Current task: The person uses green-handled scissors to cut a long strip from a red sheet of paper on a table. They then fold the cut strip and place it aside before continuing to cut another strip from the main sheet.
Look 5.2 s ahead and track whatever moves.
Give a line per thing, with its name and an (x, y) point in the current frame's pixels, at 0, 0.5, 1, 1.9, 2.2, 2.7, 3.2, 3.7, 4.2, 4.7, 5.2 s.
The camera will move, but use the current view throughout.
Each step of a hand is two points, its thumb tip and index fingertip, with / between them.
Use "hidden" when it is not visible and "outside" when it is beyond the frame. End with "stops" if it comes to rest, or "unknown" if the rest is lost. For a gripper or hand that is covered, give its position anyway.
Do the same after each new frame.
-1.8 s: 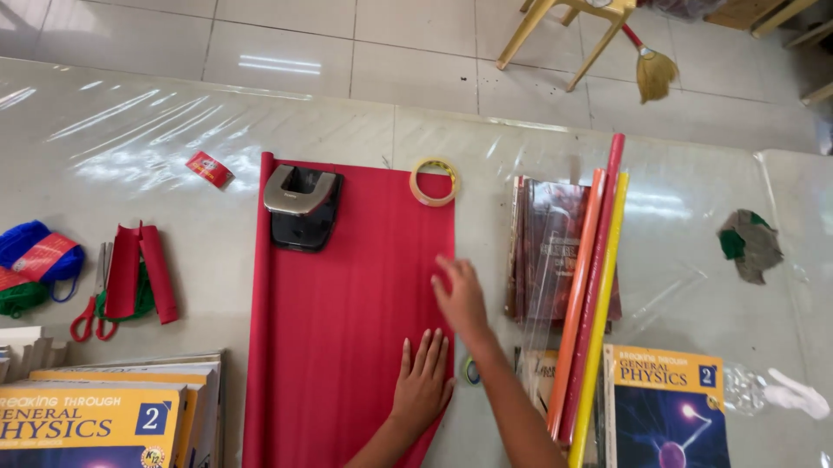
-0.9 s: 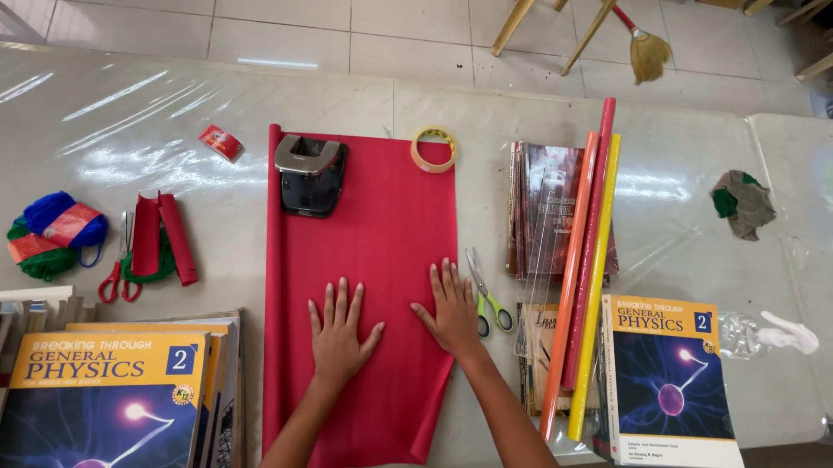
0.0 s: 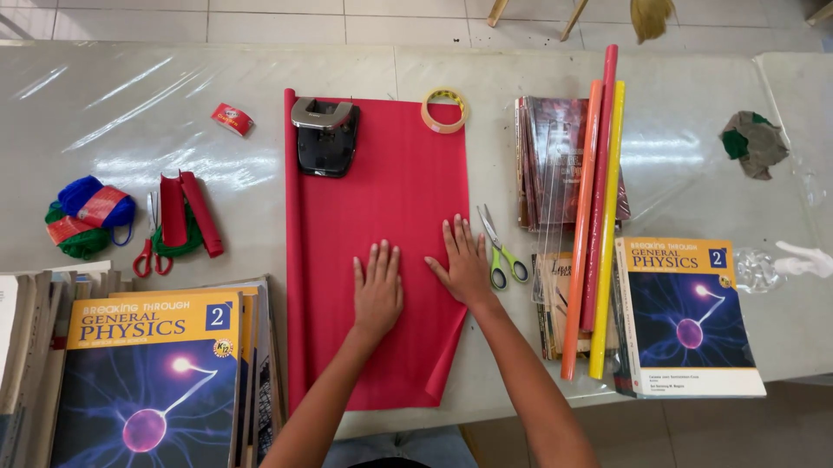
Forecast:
green-handled scissors: (498, 250) (498, 250) (495, 254) (504, 324) (480, 301) (428, 249) (430, 195) (434, 154) (437, 123) (437, 108) (436, 107)
large red paper sheet: (377, 244) (376, 241) (373, 251) (385, 244) (385, 244) (385, 244) (387, 236) (392, 239) (390, 219) (390, 203) (389, 200)
roll of tape: (444, 110) (444, 110) (444, 110) (444, 110) (444, 110) (444, 110) (444, 110) (444, 110) (444, 110) (449, 89) (449, 91)
black and silver hole punch: (325, 135) (325, 135) (325, 135) (325, 135) (325, 135) (325, 135) (325, 135) (325, 135) (337, 126) (341, 114) (340, 112)
left hand: (401, 278)/(389, 247) (439, 338)/(435, 305) (462, 380)/(453, 331) (470, 366)/(473, 317) (470, 357)/(468, 315) (469, 371)/(465, 323) (437, 289)/(434, 262) (383, 194)/(363, 163) (379, 179)/(353, 149) (381, 166)/(357, 135) (380, 163)/(355, 132)
right hand: (425, 259)/(447, 221) (440, 264)/(453, 234) (475, 273)/(482, 252) (500, 345)/(514, 323) (480, 326)/(492, 298) (438, 265)/(442, 232) (439, 218)/(445, 186) (443, 181)/(448, 148) (442, 155)/(452, 123) (443, 143)/(452, 111) (444, 141)/(452, 108)

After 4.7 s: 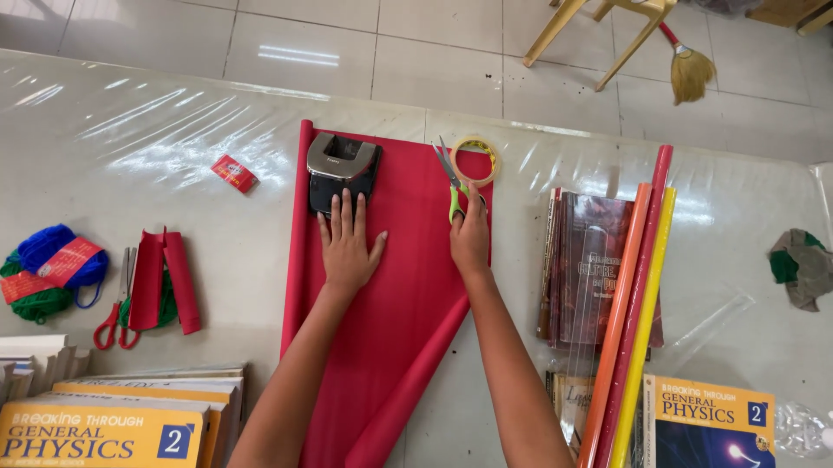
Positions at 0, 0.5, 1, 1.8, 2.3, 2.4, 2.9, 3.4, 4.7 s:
green-handled scissors: (457, 183) (456, 181) (440, 223) (439, 319) (442, 363) (440, 363) (451, 415) outside outside
large red paper sheet: (388, 291) (387, 287) (379, 291) (378, 316) (376, 324) (373, 317) (374, 321) (370, 317) (376, 308)
roll of tape: (474, 161) (473, 159) (462, 176) stops
black and silver hole punch: (342, 174) (341, 169) (329, 190) stops
left hand: (383, 233)/(359, 196) (382, 229)/(357, 192) (416, 323)/(408, 286) (426, 395)/(416, 358) (438, 445)/(430, 405) (441, 452)/(433, 412) outside/(455, 449) outside/(462, 457) (432, 456)/(464, 454)
right hand: (459, 214)/(474, 179) (459, 211)/(474, 176) (452, 252)/(460, 218) (453, 347)/(461, 315) (455, 390)/(463, 359) (456, 394)/(463, 364) (469, 442)/(476, 410) outside outside

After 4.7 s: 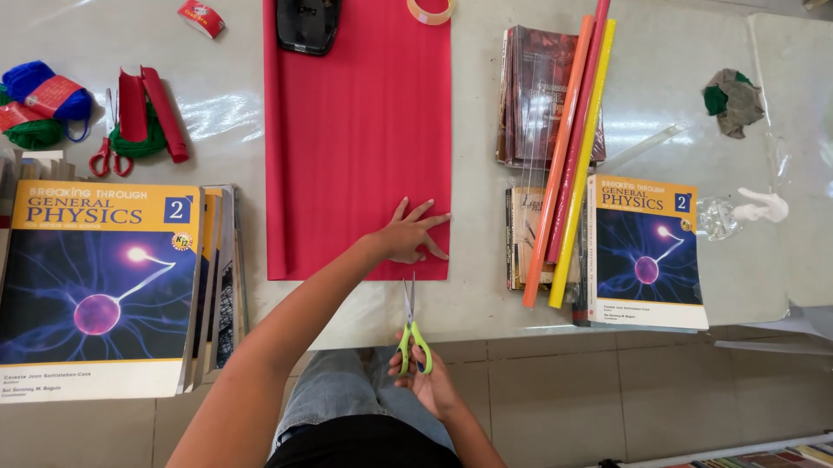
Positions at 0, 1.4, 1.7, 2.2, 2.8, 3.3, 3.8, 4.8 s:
green-handled scissors: (411, 325) (440, 333) (433, 335) (431, 326) (428, 312) (428, 309) stops
left hand: (415, 263)/(443, 260) (410, 284)/(408, 264) (409, 273)/(420, 256) (442, 247)/(449, 246) (454, 249)/(456, 249) stops
right hand: (417, 345)/(398, 335) (436, 353)/(431, 338) (430, 358)/(430, 346) (426, 350)/(429, 333) (424, 332)/(419, 322) (424, 326)/(417, 318) stops

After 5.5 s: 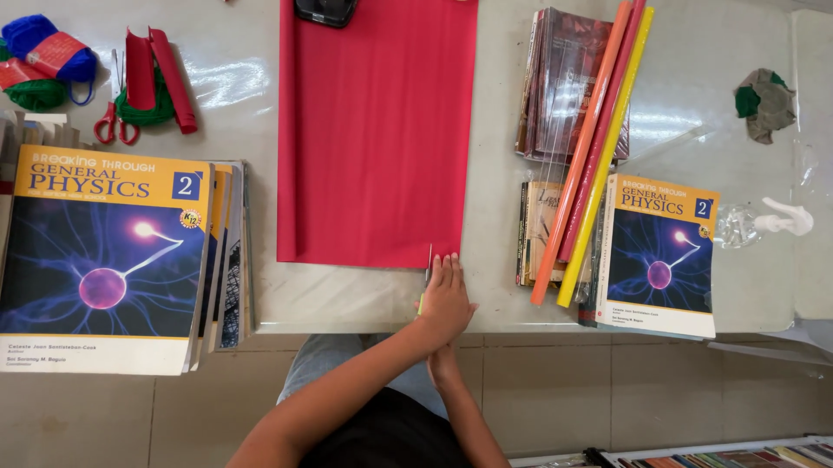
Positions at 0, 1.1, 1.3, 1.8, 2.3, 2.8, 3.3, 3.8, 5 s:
green-handled scissors: (427, 278) (424, 278) (425, 275) (425, 274) (425, 271) (427, 256) (426, 248) (422, 268) (428, 245)
left hand: (474, 304)/(456, 269) (477, 317)/(454, 276) (477, 318)/(454, 276) (477, 317)/(455, 275) (477, 317)/(456, 276) (468, 301)/(459, 276) (468, 303)/(451, 265) (471, 313)/(455, 270) (463, 286)/(450, 266)
right hand: (425, 320)/(420, 303) (415, 312)/(416, 312) (414, 307)/(416, 308) (416, 309)/(421, 301) (420, 302)/(421, 299) (431, 297)/(427, 292) (431, 306)/(437, 289) (415, 300)/(415, 296) (436, 289)/(435, 278)

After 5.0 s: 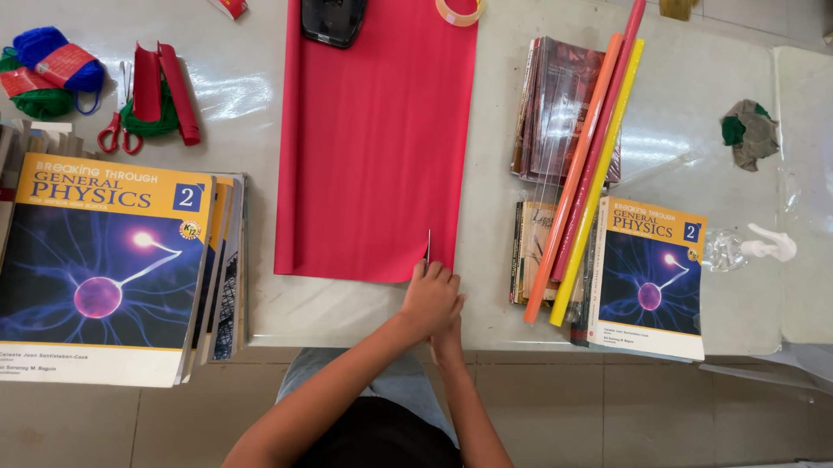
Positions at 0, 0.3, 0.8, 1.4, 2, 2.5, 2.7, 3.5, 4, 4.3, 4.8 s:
green-handled scissors: (427, 257) (430, 242) (427, 262) (425, 267) (424, 267) (423, 258) (453, 351) (454, 265) (436, 286) (429, 286) (426, 272)
left hand: (461, 300)/(449, 280) (446, 285)/(441, 256) (473, 305)/(455, 265) (478, 308)/(455, 273) (469, 309)/(451, 277) (468, 296)/(449, 265) (455, 293)/(448, 273) (416, 296)/(400, 255) (395, 279)/(411, 248) (396, 280)/(412, 248) (403, 283)/(413, 249)
right hand: (435, 302)/(434, 291) (432, 300)/(427, 294) (436, 301)/(435, 286) (416, 297)/(417, 289) (420, 299)/(421, 291) (428, 317)/(429, 309) (454, 368)/(454, 354) (446, 285)/(447, 276) (436, 306)/(434, 307) (423, 306)/(426, 305) (420, 288)/(436, 290)

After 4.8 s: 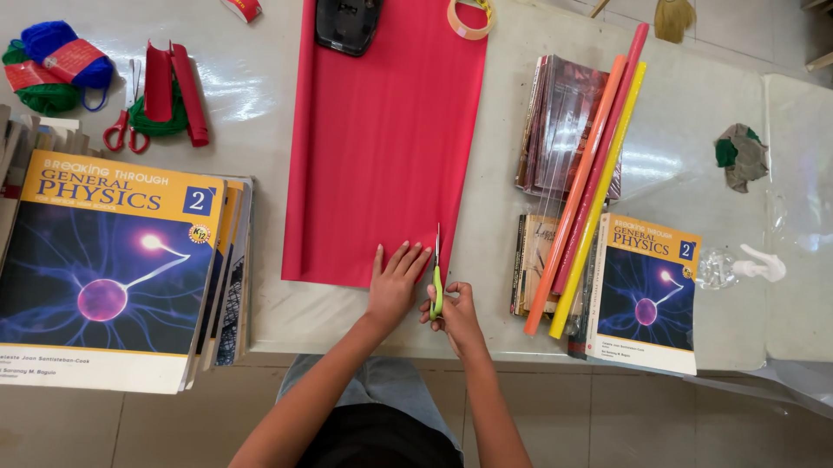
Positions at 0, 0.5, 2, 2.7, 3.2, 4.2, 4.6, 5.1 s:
green-handled scissors: (437, 270) (446, 273) (440, 266) (437, 264) (445, 260) (444, 258) stops
right hand: (431, 286)/(445, 289) (447, 289)/(457, 287) (435, 288)/(430, 276) (428, 288)/(450, 263) (444, 278)/(445, 265) (441, 279)/(441, 261) stops

